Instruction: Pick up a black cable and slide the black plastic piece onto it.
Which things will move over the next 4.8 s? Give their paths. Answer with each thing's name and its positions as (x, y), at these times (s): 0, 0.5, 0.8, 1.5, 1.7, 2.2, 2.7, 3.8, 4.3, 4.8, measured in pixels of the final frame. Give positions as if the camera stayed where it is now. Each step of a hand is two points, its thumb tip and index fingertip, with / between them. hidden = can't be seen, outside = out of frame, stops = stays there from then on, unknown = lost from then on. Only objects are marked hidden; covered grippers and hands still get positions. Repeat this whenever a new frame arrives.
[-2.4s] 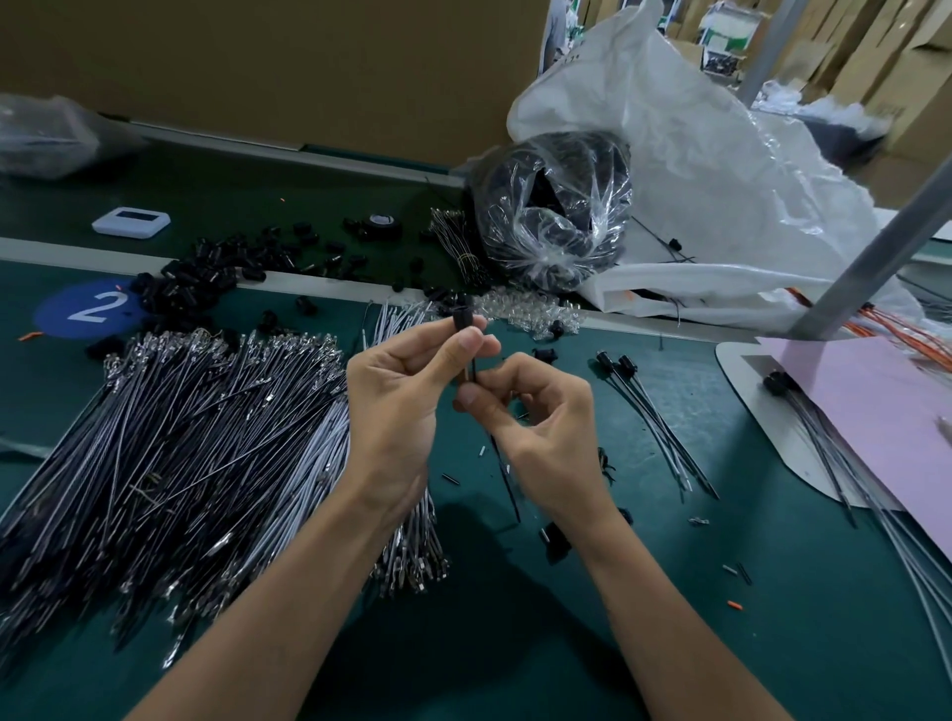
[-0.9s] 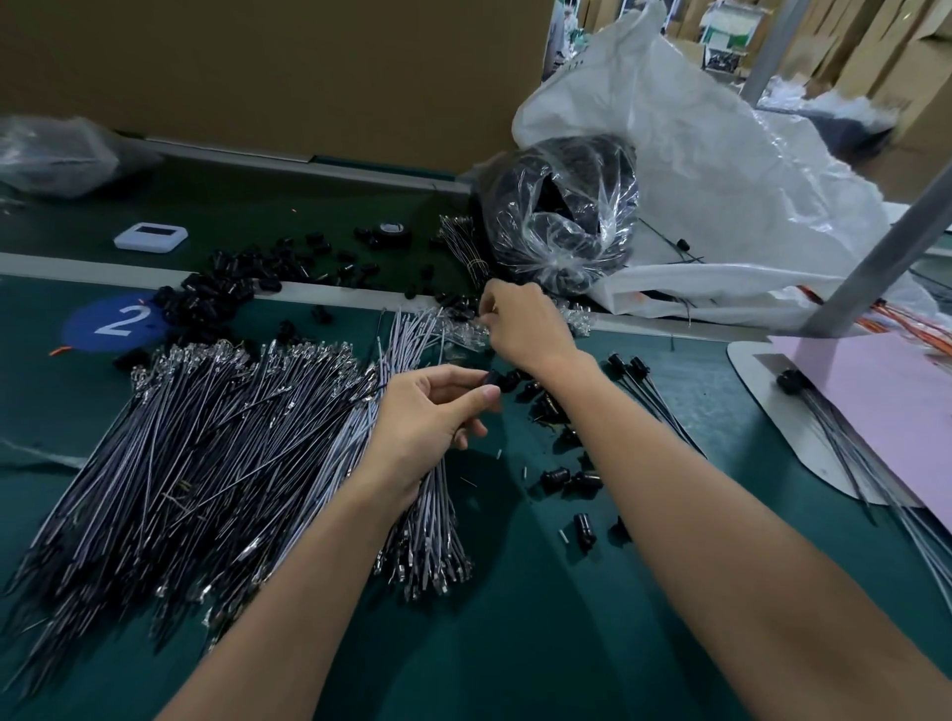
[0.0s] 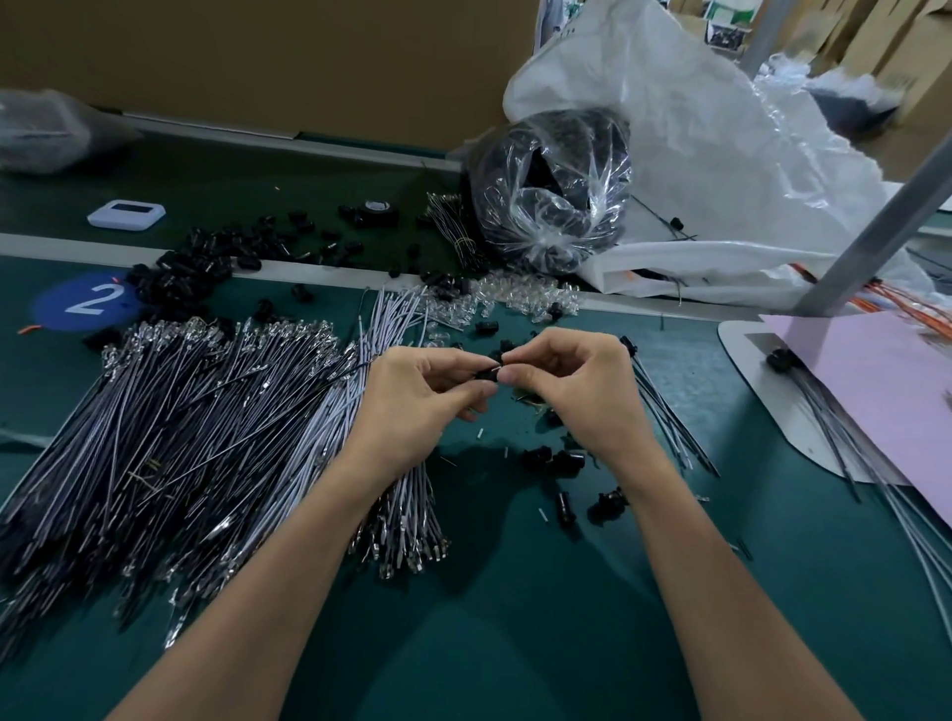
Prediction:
black socket with attached cables: (485, 375) (496, 386) (497, 386) (464, 386) (464, 389) (468, 387) (690, 360) (662, 338) (678, 408) (678, 408)
white cable: hidden hidden hidden hidden hidden hidden (567, 445) (503, 396) (492, 370) (491, 372)
left hand: (490, 386)/(499, 363) (500, 403)/(504, 377) (506, 402)/(505, 382) (496, 357)/(510, 345) (498, 358)/(512, 349) (504, 345)/(524, 337) (435, 307)/(461, 323) (493, 392)/(511, 364) (498, 373)/(505, 343) (511, 394)/(530, 372)
right hand: (495, 372)/(501, 362) (506, 386)/(499, 372) (508, 390)/(504, 372) (515, 364)/(501, 323) (505, 361)/(498, 318) (516, 348)/(511, 337) (683, 290)/(671, 281) (669, 338)/(659, 306) (539, 359)/(522, 318) (540, 329)/(524, 349)

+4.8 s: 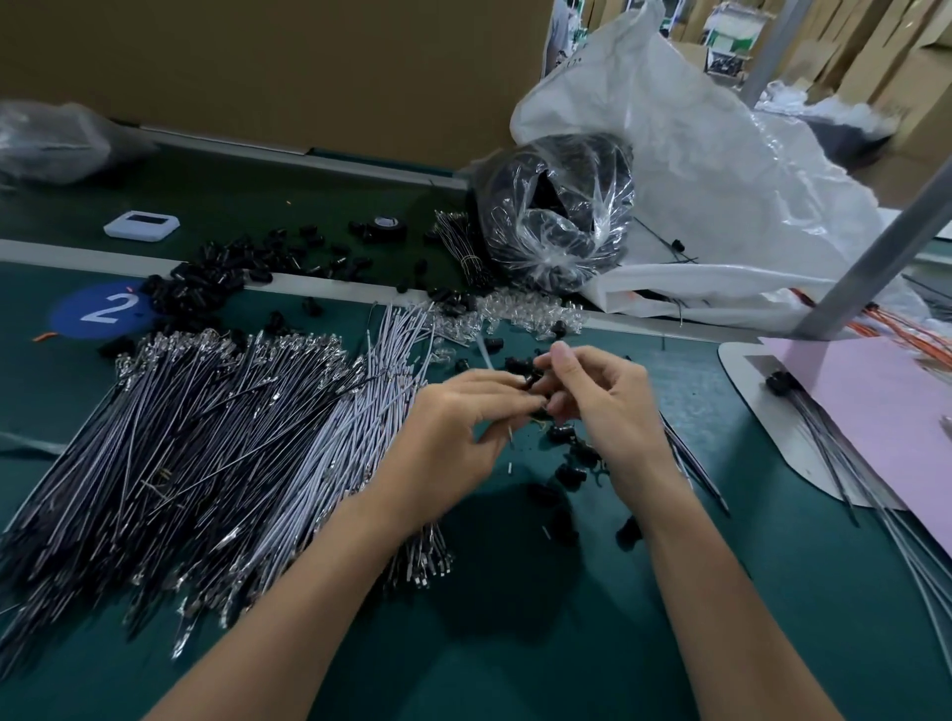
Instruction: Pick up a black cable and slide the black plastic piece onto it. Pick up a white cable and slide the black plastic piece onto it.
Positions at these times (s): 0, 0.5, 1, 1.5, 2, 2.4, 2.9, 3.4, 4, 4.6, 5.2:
white cable: (498, 389) (563, 408) (558, 406) (551, 427) (563, 404) (617, 382) (559, 357) (545, 367) (538, 372) (511, 374) (509, 385)
black cable: hidden hidden hidden (554, 438) (564, 408) (613, 359) (556, 367) (531, 374) (526, 378) (503, 379) (498, 384)
black plastic socket: (544, 495) (544, 495) (544, 495) (544, 495) (544, 495) (547, 494) (497, 375) (450, 364) (468, 370) (492, 375) (457, 347)
left hand: (516, 411)/(536, 391) (392, 331)/(414, 289) (385, 343)/(393, 325) (524, 435)/(563, 433) (529, 454)/(568, 460) (547, 492)/(587, 474) (483, 381)/(505, 360) (458, 374)/(455, 346) (479, 383)/(478, 355) (471, 366)/(475, 351) (439, 344)/(435, 330)
right hand: (546, 348)/(530, 367) (564, 360)/(552, 359) (552, 362)/(541, 364) (526, 379)/(514, 387) (547, 362)/(531, 370) (607, 339)/(600, 337) (548, 366)/(549, 363) (543, 377)/(539, 371) (533, 377)/(529, 373) (506, 380)/(507, 371) (508, 388)/(508, 388)

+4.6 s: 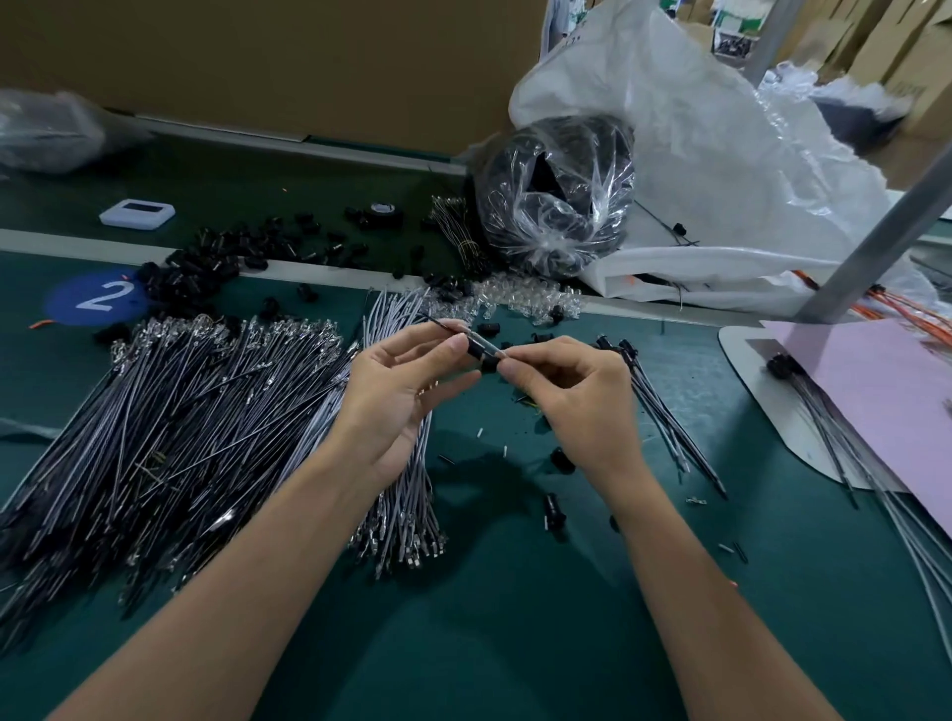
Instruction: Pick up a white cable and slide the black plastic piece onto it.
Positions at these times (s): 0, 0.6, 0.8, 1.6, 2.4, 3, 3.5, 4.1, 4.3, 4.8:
white cable: (503, 355) (501, 367) (501, 367) (500, 361) (446, 323) (527, 429) (503, 411) (495, 412) (502, 419) (496, 413)
black cable: (495, 361) (491, 367) (491, 368) (497, 364) (445, 328) (531, 438) (510, 416) (511, 422) (508, 411) (503, 404)
black plastic socket: (483, 357) (448, 330) (454, 334) (490, 355) (518, 348) (501, 354) (462, 338) (470, 355) stops
left hand: (463, 348)/(466, 333) (430, 326)/(427, 312) (438, 332)/(438, 316) (476, 351)/(473, 326) (386, 311)/(387, 306) (501, 346)/(505, 333) (468, 336)/(471, 311) (476, 342)/(470, 324) (464, 332)/(465, 327) (453, 324)/(467, 316)
right hand: (500, 363)/(500, 354) (502, 371)/(502, 371) (503, 371)/(503, 371) (501, 366)/(501, 360) (525, 356)/(533, 348) (496, 363)/(514, 321) (470, 386)/(467, 390) (469, 382)/(468, 385) (471, 383)/(468, 383) (473, 379)/(482, 379)

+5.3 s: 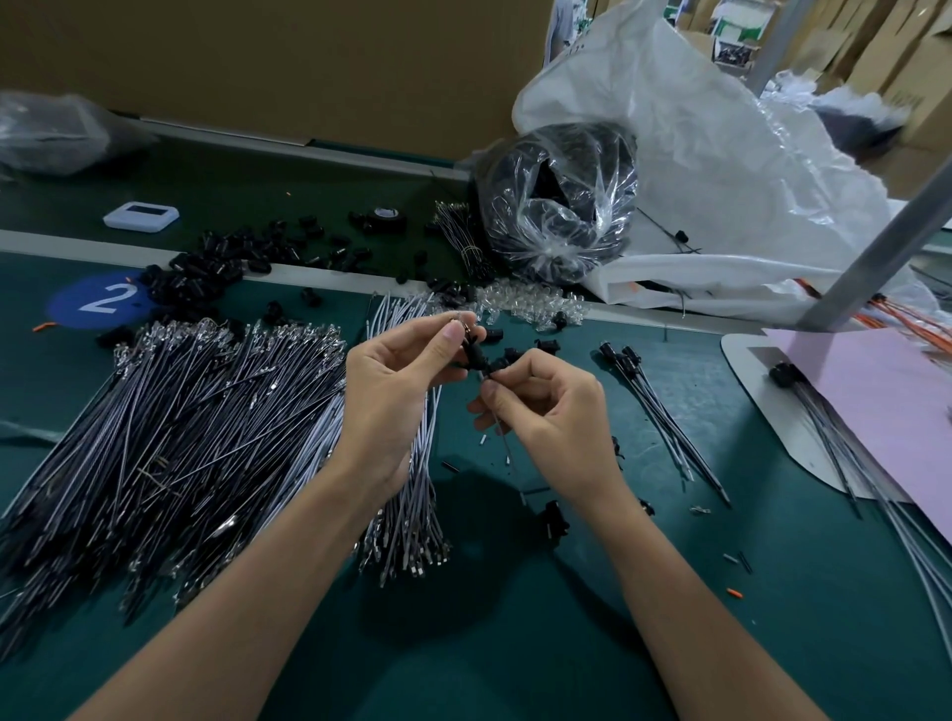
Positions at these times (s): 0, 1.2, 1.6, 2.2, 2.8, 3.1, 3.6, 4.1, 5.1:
white cable: (500, 424) (496, 442) (492, 446) (506, 431) (486, 436) (470, 444) (436, 428) hidden hidden
black cable: (507, 413) (518, 443) (513, 426) (519, 413) (485, 380) (477, 384) (447, 414) hidden hidden
black plastic socket: (474, 355) (474, 362) (480, 363) (491, 343) (469, 323) (470, 328) (486, 367) (484, 367) (494, 381)
left hand: (460, 329)/(475, 317) (460, 335)/(477, 331) (473, 340)/(491, 337) (499, 360)/(502, 329) (488, 347)/(493, 326) (483, 343)/(493, 327) (485, 376)/(489, 370) (484, 381)/(489, 357) (500, 400)/(497, 382)
right hand: (480, 386)/(490, 396) (473, 382)/(467, 382) (483, 378)/(470, 381) (494, 371)/(483, 368) (471, 382)/(465, 379) (469, 389)/(463, 405) (567, 332)/(538, 327) (545, 309)/(532, 300) (510, 370)/(514, 361)

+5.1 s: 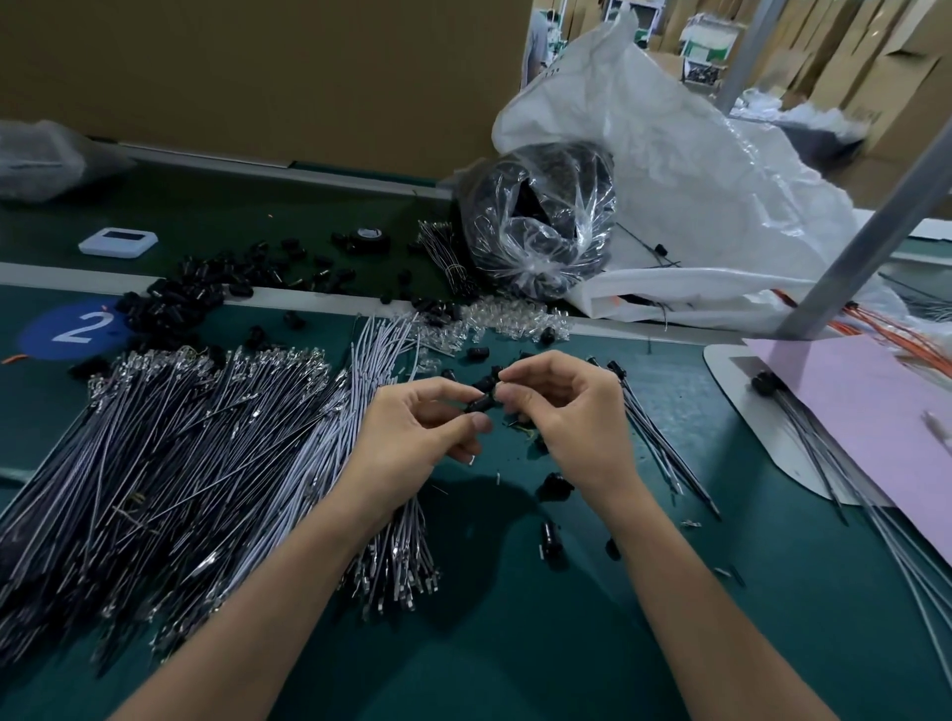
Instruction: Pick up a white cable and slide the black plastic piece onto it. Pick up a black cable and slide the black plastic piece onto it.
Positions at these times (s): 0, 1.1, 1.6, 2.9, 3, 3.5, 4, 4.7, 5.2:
black plastic socket: (480, 401) (482, 403) (494, 405) (597, 368) stops
white cable: hidden hidden hidden hidden (422, 441) (492, 397) (498, 432) (513, 430) (500, 426)
black cable: hidden hidden hidden hidden hidden hidden hidden (286, 401) (499, 450)
left hand: (487, 421)/(484, 402) (492, 420)/(489, 401) (494, 418)/(501, 404) (300, 320)/(373, 335) (309, 320)/(381, 339) (359, 328)/(388, 338) (266, 434)/(266, 436) (290, 396)/(290, 396) (503, 425)/(522, 414)
right hand: (497, 390)/(500, 381) (492, 391)/(494, 386) (504, 396)/(498, 392) (439, 405)/(476, 435) (393, 431)/(440, 459) (492, 360)/(482, 361) (482, 385)/(485, 389) (496, 382)/(496, 386) (497, 396)/(493, 392)

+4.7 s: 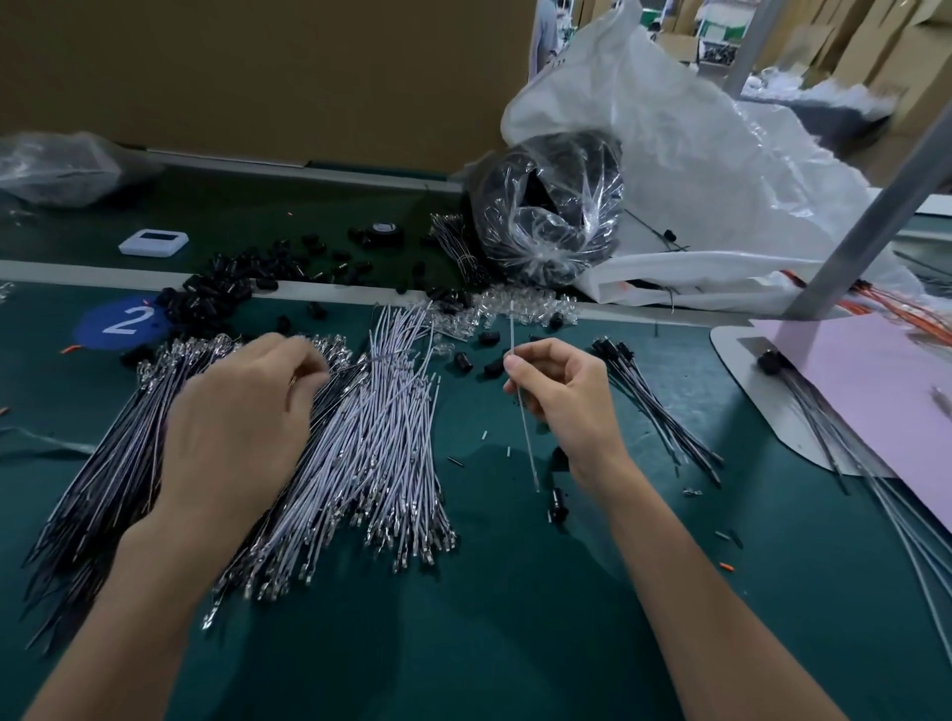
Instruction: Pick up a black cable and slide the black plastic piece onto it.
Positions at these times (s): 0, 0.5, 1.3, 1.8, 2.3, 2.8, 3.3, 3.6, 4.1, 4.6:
white cable: (522, 404) (510, 400) (589, 367) (585, 366) (537, 346) (537, 344) (510, 360) (502, 358) stops
black cable: (315, 379) (508, 421) (588, 364) (586, 369) (528, 353) (529, 353) (512, 372) (503, 366) (504, 382) (513, 391)
black plastic socket: (461, 361) hidden hidden hidden (475, 347) (467, 347) (493, 368) (489, 356) (447, 340) (448, 334)
left hand: (319, 374)/(319, 374) (512, 399)/(529, 388) (460, 353)/(482, 343) (441, 355)/(461, 348) (479, 359)/(481, 342) (474, 361)/(474, 335) (500, 386)/(505, 357) (482, 352)/(476, 344) (440, 334)/(440, 321) (436, 330)/(436, 317)
right hand: (505, 360)/(506, 364) (507, 373)/(502, 369) (588, 322)/(586, 321) (579, 326)/(579, 326) (534, 348)/(530, 355) (536, 347)/(531, 353) (507, 364)/(506, 367) (499, 366)/(498, 362) (508, 364)/(507, 364) (507, 367)/(509, 369)

